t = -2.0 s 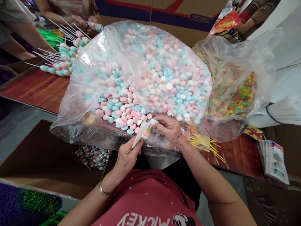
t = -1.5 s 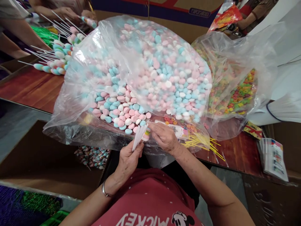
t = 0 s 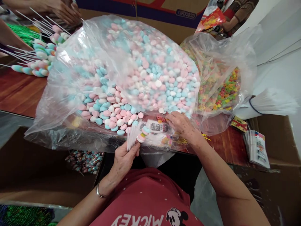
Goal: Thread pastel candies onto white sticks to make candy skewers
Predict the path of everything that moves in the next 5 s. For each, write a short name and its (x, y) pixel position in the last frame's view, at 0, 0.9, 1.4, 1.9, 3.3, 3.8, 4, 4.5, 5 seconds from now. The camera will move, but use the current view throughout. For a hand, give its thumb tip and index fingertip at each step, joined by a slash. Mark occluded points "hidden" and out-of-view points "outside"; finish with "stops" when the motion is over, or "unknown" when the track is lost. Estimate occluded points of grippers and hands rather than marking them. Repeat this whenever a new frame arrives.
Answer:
bundle of white sticks: (132, 136) (131, 135) (132, 135) (139, 137) (141, 136) (140, 137) (139, 138) stops
orange candy ring: hidden hidden hidden (159, 122) hidden (155, 127) (154, 128) stops
right hand: (169, 120)/(167, 121) (160, 121)/(157, 124) (160, 120)/(157, 123) (159, 124)/(158, 124) (158, 129)/(152, 126) (156, 127)/(157, 125) (156, 128)/(156, 124) (155, 130)/(151, 129) (158, 129)/(153, 127)

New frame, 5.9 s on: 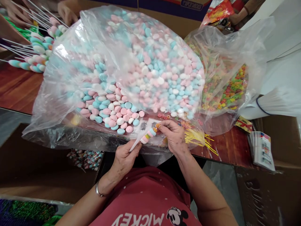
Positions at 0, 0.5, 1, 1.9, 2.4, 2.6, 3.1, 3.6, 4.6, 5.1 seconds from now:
bundle of white sticks: (139, 137) (139, 136) (137, 137) (138, 138) (120, 137) (110, 137) (104, 134) (107, 133) (111, 133) (118, 134)
pastel candy skewer: (148, 136) (148, 136) (148, 135) (146, 135) (132, 131) (123, 130) (115, 128) (118, 127) (120, 128) (126, 129)
orange candy ring: (155, 130) (155, 130) (154, 128) (143, 125) (138, 124) (129, 123) (123, 119) (125, 119) (128, 120) (134, 123)
left hand: (140, 145)/(142, 150) (139, 145)/(140, 153) (141, 144)/(141, 152) (142, 145)/(144, 152) (131, 140)/(131, 147) (125, 139)/(125, 142) (119, 137)/(121, 140) (120, 137)/(122, 141) (122, 138)/(123, 142) (125, 140)/(126, 147)
right hand: (159, 126)/(159, 126) (159, 129)/(155, 129) (160, 130)/(154, 129) (155, 131)/(147, 125) (148, 117)/(145, 118) (141, 114)/(141, 115) (133, 123)/(129, 124) (134, 122)/(129, 122) (140, 126)/(134, 125) (144, 123)/(139, 122)

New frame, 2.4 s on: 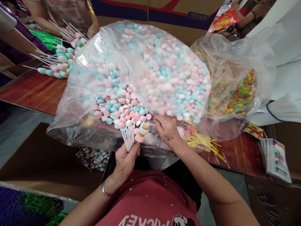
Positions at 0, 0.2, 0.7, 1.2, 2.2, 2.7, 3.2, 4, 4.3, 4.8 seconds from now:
bundle of white sticks: (128, 138) (119, 138) (114, 135) (117, 134) (120, 134) (126, 136) (138, 138) (140, 139) (140, 139) (137, 136)
pastel candy skewer: (142, 132) (134, 132) (129, 129) (132, 129) (134, 129) (138, 131) (146, 134) (149, 134) (150, 136) (151, 130)
orange candy ring: (145, 127) (137, 125) (131, 122) (134, 121) (136, 123) (141, 125) (151, 129) (151, 131) (151, 132) (152, 129)
left hand: (139, 142)/(138, 149) (133, 141)/(132, 143) (128, 138)/(129, 142) (129, 139)/(129, 142) (130, 139)/(131, 144) (133, 141)/(133, 149) (139, 143)/(143, 143) (144, 146)/(145, 152) (144, 146)/(144, 153) (146, 143)/(144, 152)
right hand: (155, 120)/(152, 121) (148, 117)/(147, 118) (141, 126)/(137, 127) (141, 124)/(137, 124) (147, 129)/(141, 127) (151, 126)/(147, 124) (155, 124)/(154, 121) (156, 130)/(149, 122) (157, 132)/(149, 126) (155, 133)/(159, 115)

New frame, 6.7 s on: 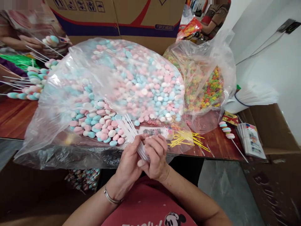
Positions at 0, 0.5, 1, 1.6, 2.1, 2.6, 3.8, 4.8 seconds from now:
bundle of white sticks: (132, 133) (117, 137) (90, 137) (104, 138) (114, 140) (108, 141) (107, 141) (124, 140)
pastel candy skewer: hidden (136, 145) (100, 132) (113, 131) (124, 135) (116, 137) (118, 142) (132, 136)
pink and blue candy pair: hidden hidden hidden hidden (135, 123) (133, 125) (132, 129) (136, 126)
left hand: (142, 134)/(144, 138) (126, 139)/(131, 143) (103, 139)/(105, 146) (115, 142)/(115, 144) (124, 150)/(122, 151) (119, 144)/(118, 145) (118, 143)/(121, 144) (127, 148)/(129, 155)
right hand: (140, 167)/(139, 150) (144, 146)/(138, 140) (139, 124)/(136, 124) (132, 128)/(130, 130) (136, 125)/(131, 124) (135, 126)/(130, 123) (132, 130)/(132, 130) (135, 126)/(138, 123)

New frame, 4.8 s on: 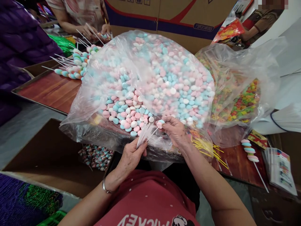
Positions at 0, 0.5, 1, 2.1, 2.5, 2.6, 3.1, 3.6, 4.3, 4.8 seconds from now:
bundle of white sticks: (144, 134) (144, 135) (143, 138) (137, 134) (141, 136) (142, 137) (145, 137) (147, 138) (150, 139) (157, 140)
pastel candy skewer: (153, 132) (153, 134) (151, 138) (147, 135) (150, 137) (151, 137) (153, 139) (156, 140) (158, 142) (163, 143)
large clear bag of pastel candies: (145, 92) (145, 92) (145, 92) (142, 86) (145, 88) stops
pink and blue candy pair: (160, 124) (158, 127) (155, 131) (147, 134) (150, 136) (151, 137) (153, 138) (156, 140) (158, 142) (163, 142)
left hand: (146, 143)/(147, 150) (147, 145)/(147, 151) (149, 146)/(148, 152) (145, 142)/(145, 144) (148, 144)/(147, 146) (149, 144)/(148, 147) (149, 145)/(148, 153) (152, 147)/(150, 154) (153, 149)/(150, 158) (157, 149)/(155, 157)
right hand: (160, 124)/(162, 122) (158, 129)/(155, 125) (156, 137)/(149, 130) (189, 116)/(185, 111) (196, 130)/(192, 132) (195, 132)/(192, 133) (186, 129)/(181, 127) (185, 130)/(182, 132) (184, 134)/(181, 134) (172, 135)/(172, 131)

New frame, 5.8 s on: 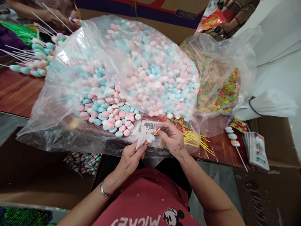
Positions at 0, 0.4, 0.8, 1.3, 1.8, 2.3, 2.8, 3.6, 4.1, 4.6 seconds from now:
bundle of white sticks: (142, 137) (139, 138) (142, 140) (146, 138) (144, 139) (128, 137) (129, 137) (121, 136) (131, 134) (131, 133)
pastel candy skewer: (151, 138) (151, 138) (153, 141) (154, 140) (152, 142) (138, 139) (140, 139) (132, 134) (138, 135) (137, 135)
pink and blue candy pair: (151, 138) (150, 138) (152, 141) (154, 140) (151, 142) (137, 139) (139, 140) (132, 135) (138, 135) (138, 135)
orange candy ring: (155, 133) (154, 134) (156, 137) (158, 135) (155, 138) (141, 135) (143, 135) (135, 130) (141, 131) (140, 131)
pink and white candy pair: hidden hidden hidden hidden hidden (151, 114) (142, 117) (139, 119) (145, 122) (146, 122)
left hand: (145, 146)/(142, 157) (145, 146)/(143, 157) (147, 148)/(144, 158) (148, 147)/(145, 157) (147, 148)/(144, 158) (133, 147)/(135, 150) (134, 147)/(134, 154) (128, 143)/(128, 149) (132, 143)/(135, 147) (133, 143)/(136, 144)
right hand: (159, 132)/(158, 127) (164, 129)/(161, 125) (185, 126)/(182, 126) (163, 130)/(162, 127) (155, 140)/(153, 137) (153, 117)/(147, 115) (145, 118)/(141, 118) (142, 122)/(138, 119) (142, 126)/(145, 121) (144, 128)/(146, 122)

